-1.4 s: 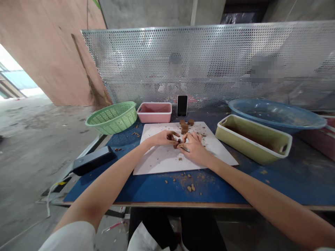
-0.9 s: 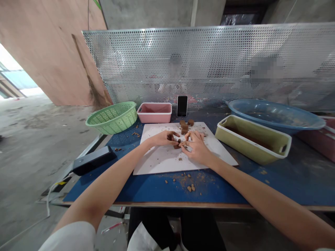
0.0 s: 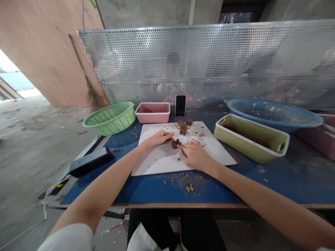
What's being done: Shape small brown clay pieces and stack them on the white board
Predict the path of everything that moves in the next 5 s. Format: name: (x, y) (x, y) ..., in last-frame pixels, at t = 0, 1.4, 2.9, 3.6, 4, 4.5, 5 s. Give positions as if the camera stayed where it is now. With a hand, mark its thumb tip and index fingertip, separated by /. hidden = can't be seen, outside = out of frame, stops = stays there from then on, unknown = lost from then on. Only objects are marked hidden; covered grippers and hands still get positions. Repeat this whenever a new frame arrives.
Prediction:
left hand: (177, 134)/(171, 143) (176, 133)/(172, 143) (176, 132)/(172, 143) (175, 133)/(172, 143) (176, 142)/(176, 137) (178, 151)/(178, 145) (178, 150)/(177, 145)
right hand: (180, 150)/(179, 151) (186, 148)/(184, 158) (170, 160)/(175, 165) (176, 160)/(178, 165) (183, 144)/(178, 142) (182, 147)/(176, 146) (181, 148)/(176, 148)

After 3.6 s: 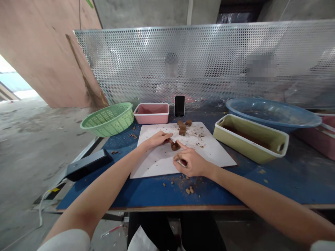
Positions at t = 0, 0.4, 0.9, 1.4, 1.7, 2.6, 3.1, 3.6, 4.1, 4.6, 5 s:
left hand: (175, 134)/(171, 145) (175, 143)/(175, 138) (177, 152)/(177, 146) (177, 151)/(176, 147) (177, 151)/(176, 147) (172, 135)/(173, 136) (174, 143)/(181, 143) (172, 144)/(179, 146) (171, 145)/(179, 147) (173, 144)/(181, 145) (167, 135)/(175, 134)
right hand: (175, 162)/(178, 167) (183, 146)/(177, 144) (181, 149)/(175, 147) (180, 150)/(175, 149) (180, 150)/(175, 149) (173, 151)/(176, 136) (182, 150)/(183, 152) (182, 149)/(183, 152) (182, 148)/(183, 150) (185, 143)/(184, 146) (173, 151)/(178, 138)

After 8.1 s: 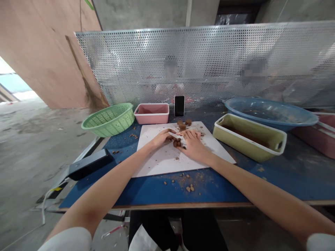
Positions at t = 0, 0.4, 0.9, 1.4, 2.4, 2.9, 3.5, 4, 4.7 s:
left hand: (173, 137)/(176, 134) (168, 132)/(172, 129) (168, 133)/(173, 130) (175, 132)/(179, 132) (180, 144)/(181, 133) (181, 145)/(180, 131) (177, 144)/(180, 133) (180, 141)/(180, 140) (180, 140)/(180, 139)
right hand: (178, 145)/(177, 135) (175, 146)/(174, 132) (176, 146)/(175, 132) (179, 142)/(181, 128) (180, 141)/(179, 137) (180, 143)/(181, 140) (185, 139)/(183, 137) (184, 143)/(184, 144) (181, 147)/(180, 149)

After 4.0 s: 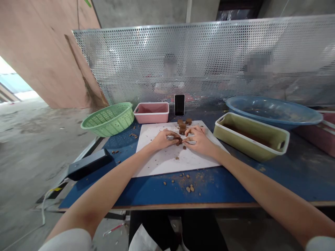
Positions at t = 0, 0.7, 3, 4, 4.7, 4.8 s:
right hand: (184, 142)/(184, 144) (181, 147)/(180, 149) (238, 128)/(241, 129) (183, 144)/(183, 146) (185, 140)/(185, 142) (184, 145)/(184, 146)

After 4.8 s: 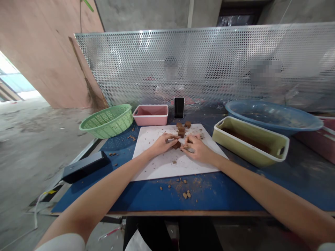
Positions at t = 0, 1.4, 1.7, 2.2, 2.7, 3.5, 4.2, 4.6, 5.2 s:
left hand: (179, 141)/(181, 139) (178, 143)/(179, 138) (176, 138)/(178, 136) (166, 135)/(169, 132) (164, 135)/(168, 132) (177, 144)/(176, 140) (177, 145)/(177, 141) (177, 150)/(179, 141) (177, 147)/(179, 143)
right hand: (182, 149)/(182, 150) (180, 150)/(179, 153) (182, 144)/(181, 141) (172, 145)/(179, 145) (175, 148)/(174, 142) (178, 152)/(179, 154) (178, 150)/(178, 153) (180, 149)/(183, 152) (176, 149)/(181, 152)

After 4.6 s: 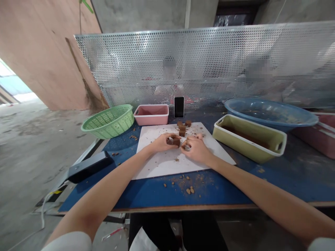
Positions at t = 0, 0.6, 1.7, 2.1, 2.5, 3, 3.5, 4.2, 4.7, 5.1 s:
left hand: (179, 147)/(181, 139) (180, 145)/(181, 141) (179, 145)/(180, 141) (179, 143)/(180, 142) (179, 143)/(181, 142) (179, 144)/(180, 142) (179, 143)/(180, 142) (180, 143)/(181, 144) (179, 143)/(181, 136) (179, 148)/(179, 131)
right hand: (182, 147)/(185, 149) (178, 147)/(183, 150) (183, 145)/(185, 148) (181, 146)/(183, 151) (181, 147)/(183, 151) (180, 147)/(182, 152) (177, 149)/(176, 152) (183, 148)/(182, 150) (185, 140)/(184, 141) (181, 142)/(180, 138)

